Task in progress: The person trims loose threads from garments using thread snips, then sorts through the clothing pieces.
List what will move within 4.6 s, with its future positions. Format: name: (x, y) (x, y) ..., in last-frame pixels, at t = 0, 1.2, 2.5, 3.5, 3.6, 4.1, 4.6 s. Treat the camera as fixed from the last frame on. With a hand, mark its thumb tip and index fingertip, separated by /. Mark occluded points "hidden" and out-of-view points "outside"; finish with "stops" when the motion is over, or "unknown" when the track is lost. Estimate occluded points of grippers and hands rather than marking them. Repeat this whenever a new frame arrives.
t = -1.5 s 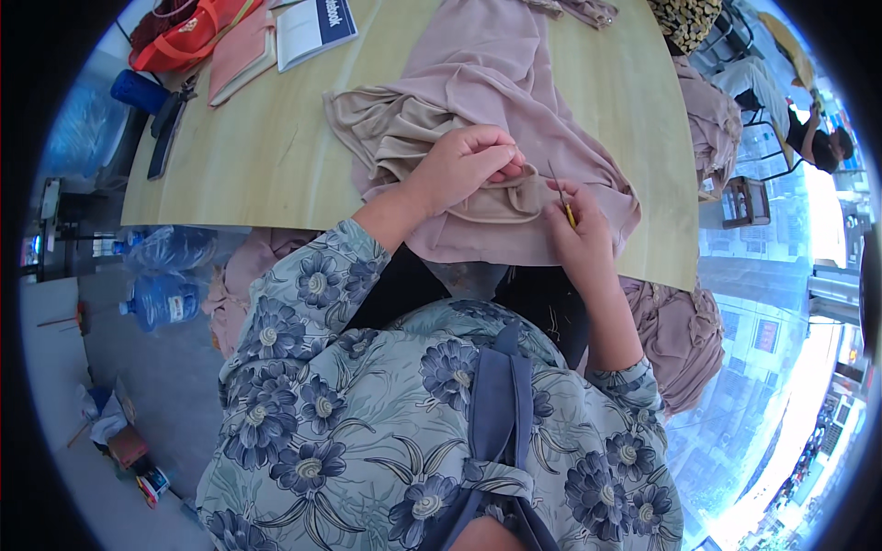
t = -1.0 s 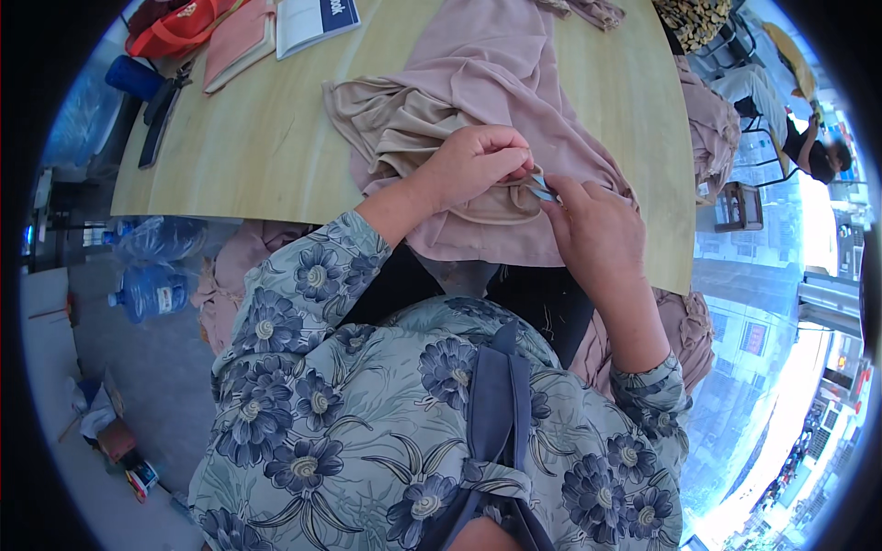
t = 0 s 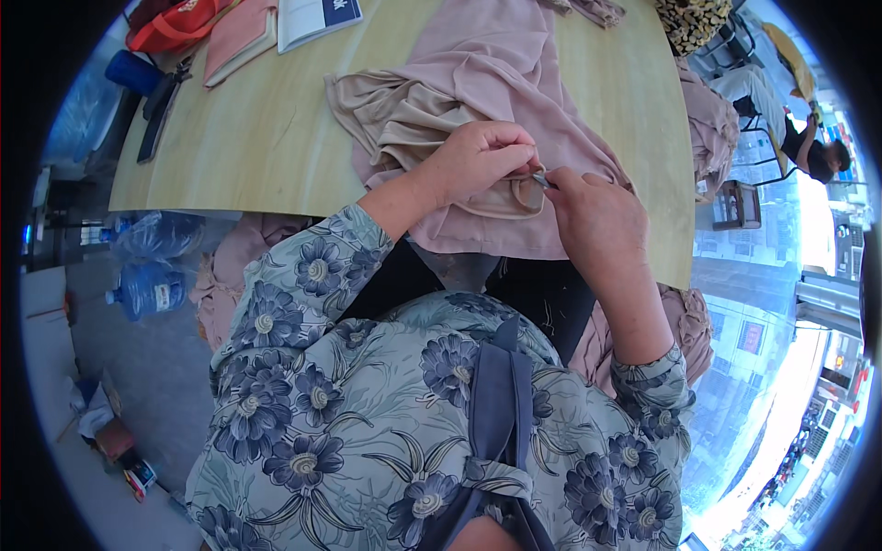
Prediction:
yellow-handled thread snips: (543, 180) (632, 214) (630, 281) (564, 274) (593, 243) (605, 208) (616, 204)
pink dress with beige lining: (485, 121) (506, 135) (506, 145) (449, 104) (450, 110) (486, 97) (176, 221)
left hand: (530, 152)/(537, 162) (532, 272)/(543, 258) (546, 243)/(553, 237) (373, 194)/(375, 183) (359, 204)/(367, 189) (515, 76)/(519, 47) unknown
right hand: (556, 195)/(567, 194) (625, 212)/(637, 208) (623, 282)/(627, 281) (539, 271)/(537, 264) (577, 238)/(573, 233) (598, 201)/(599, 200) (605, 193)/(605, 188)

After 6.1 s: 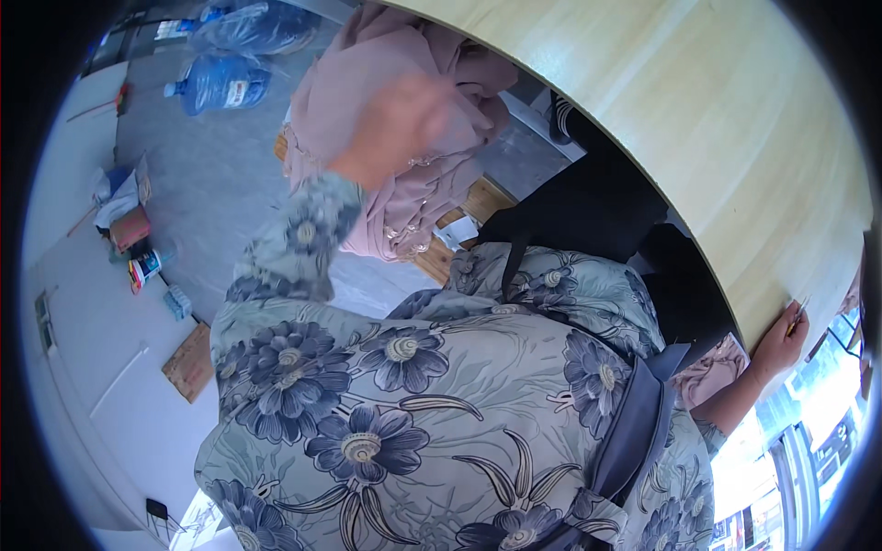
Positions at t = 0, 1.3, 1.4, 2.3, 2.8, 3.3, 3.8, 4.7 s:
yellow-handled thread snips: (795, 321) (757, 371) (727, 389) (688, 387) (711, 418) (719, 420) (717, 425) (795, 285)
pink dress with beige lining: (393, 131) (411, 112) (411, 112) hidden hidden hidden hidden hidden
pink dress with gold lace trim: hidden hidden hidden (706, 396) (726, 437) (735, 392) (796, 307) (776, 115)
left hand: (439, 118)/(446, 86) (487, 124)/(492, 106) (516, 120)/(522, 102) (641, 233)/(646, 229) (670, 290)/(684, 285) (718, 326)/(737, 313) (791, 229)/(804, 212) (681, 97)/(693, 103)
right hand: (793, 304)/(795, 307) (758, 355)/(756, 349) (732, 376)/(728, 372) (687, 385)/(687, 385) (707, 409)/(709, 412) (720, 414)/(721, 416) (720, 417)/(722, 413) (791, 264)/(790, 271)

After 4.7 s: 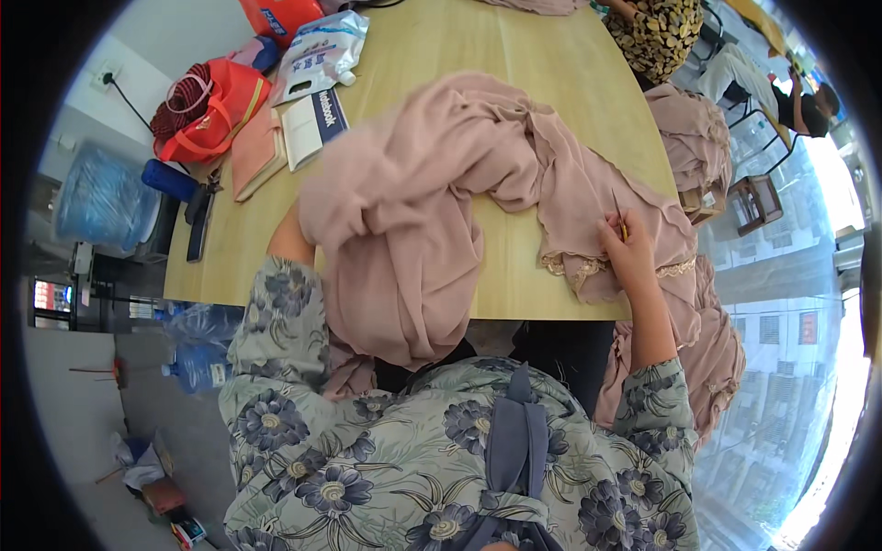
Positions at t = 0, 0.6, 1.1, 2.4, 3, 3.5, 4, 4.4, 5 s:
yellow-handled thread snips: (622, 226) (614, 216) (562, 172) (616, 235) (634, 263) (681, 261) (586, 208) (585, 197) (589, 201)
pink dress with gold lace trim: (455, 179) (474, 226) (465, 232) (447, 194) (453, 167) (474, 200) (455, 222) stops
left hand: (384, 257)/(399, 247) (403, 190)/(414, 168) (413, 187)/(409, 167) (381, 131)/(380, 112) (536, 156)/(539, 140) (512, 160)/(523, 148) (512, 187)/(516, 183) (528, 202)/(529, 189) (538, 200)/(536, 196)
right hand: (598, 222)/(609, 224) (587, 211)/(600, 218) (528, 176)/(548, 173) (594, 239)/(610, 232) (621, 266)/(628, 261) (677, 265)/(678, 259) (567, 206)/(576, 188) (563, 196)/(560, 202) (565, 200)/(562, 207)

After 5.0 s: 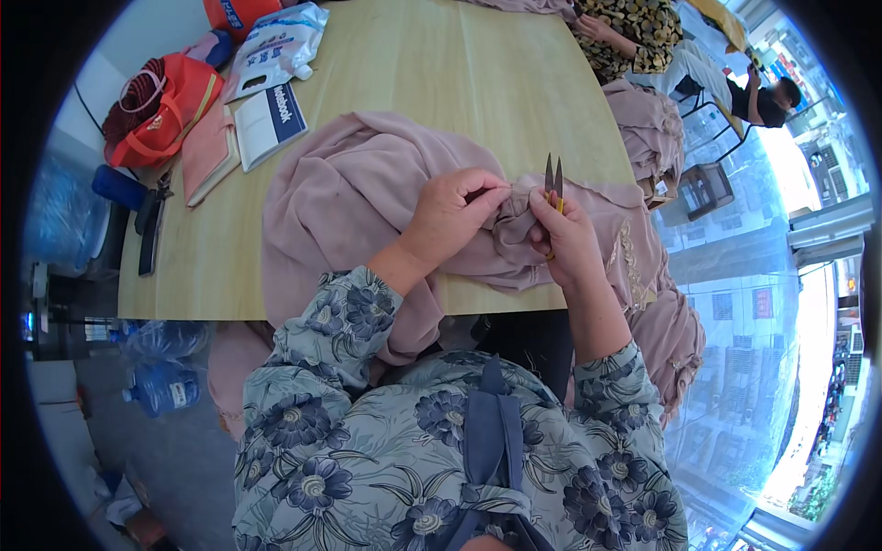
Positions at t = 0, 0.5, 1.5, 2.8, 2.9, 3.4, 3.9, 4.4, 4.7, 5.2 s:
yellow-handled thread snips: (555, 194) (555, 206) (548, 210) (566, 198) (566, 196) (542, 200) (554, 206) (542, 208) (534, 209) (531, 207)
left hand: (505, 195)/(502, 191) (501, 183)/(505, 186) (506, 178)/(510, 178) (515, 191)/(504, 180) (512, 200)/(498, 192) (506, 195)/(503, 198) (499, 195)/(505, 193) (511, 210)/(514, 208) stops
right hand: (531, 194)/(528, 200) (538, 203)/(546, 187) (548, 218)/(553, 195) (555, 205)/(562, 192) (546, 197)/(545, 192) (525, 199)/(529, 200) (539, 210)/(551, 188) (552, 225)/(551, 194) (547, 226)/(543, 200) (547, 222)/(543, 201)

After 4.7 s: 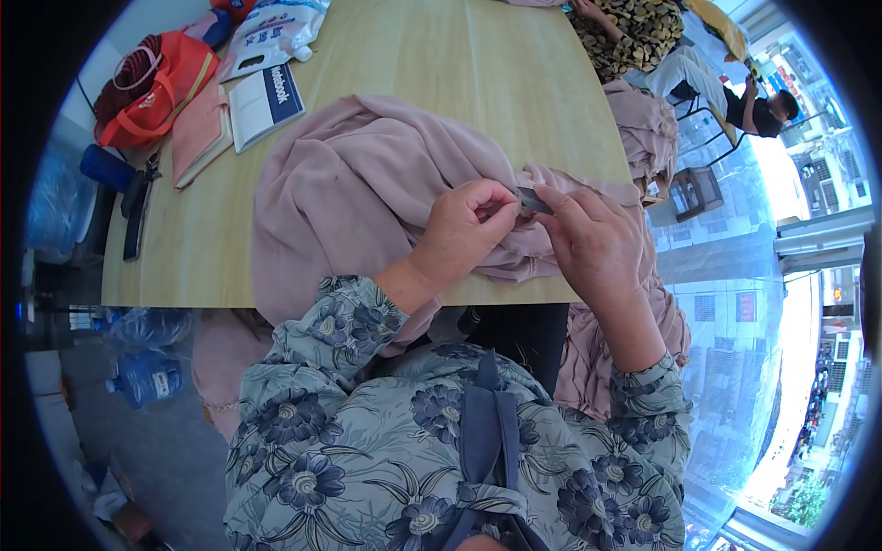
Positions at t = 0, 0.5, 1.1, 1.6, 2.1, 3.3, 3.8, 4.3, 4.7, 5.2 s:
yellow-handled thread snips: (536, 202) (532, 200) (531, 198) (543, 197) (559, 180) (559, 201) (545, 203) (535, 201) (553, 187) (585, 241)
pink dress with gold lace trim: (416, 200) (416, 200) (413, 199) (407, 201) (417, 198) hidden (415, 199) (416, 198) (415, 200) (434, 203)
left hand: (511, 208)/(514, 206) (512, 206)/(514, 204) (512, 184)/(517, 186) (502, 186)/(504, 188) (513, 209)/(511, 188) unknown
right hand: (548, 219)/(547, 194) (548, 216)/(545, 194) (547, 216)/(547, 190) (555, 210)/(560, 189) (540, 187)/(540, 193) (553, 212)/(556, 185) (542, 213)/(543, 190) (542, 211)/(542, 191) (560, 199)/(561, 181) (564, 245)/(573, 222)

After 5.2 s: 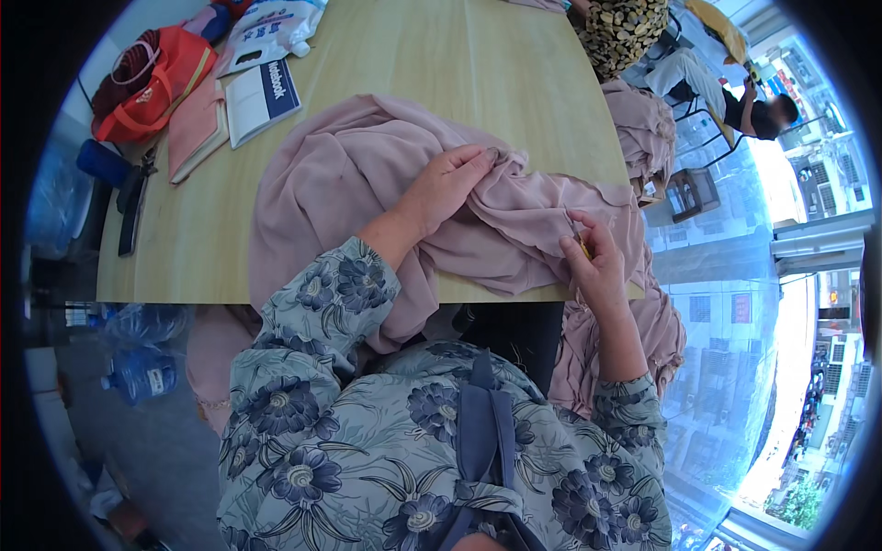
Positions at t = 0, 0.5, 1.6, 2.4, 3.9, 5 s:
yellow-handled thread snips: (579, 238) (611, 250) (605, 207) (479, 347) (505, 224) (485, 163)
pink dress with gold lace trim: (427, 200) (456, 209) (493, 195) (452, 242) (406, 220) (378, 227)
left hand: (489, 155)/(508, 164) (440, 119)/(448, 103) (411, 31)/(459, 29) (454, 172)/(457, 160) (393, 225)/(397, 209) (334, 223)/(330, 214)
right hand: (558, 243)/(567, 219) (593, 244)/(595, 247) (578, 203)/(598, 194) (477, 360)/(480, 339) (489, 235)/(495, 216) (475, 170)/(483, 160)

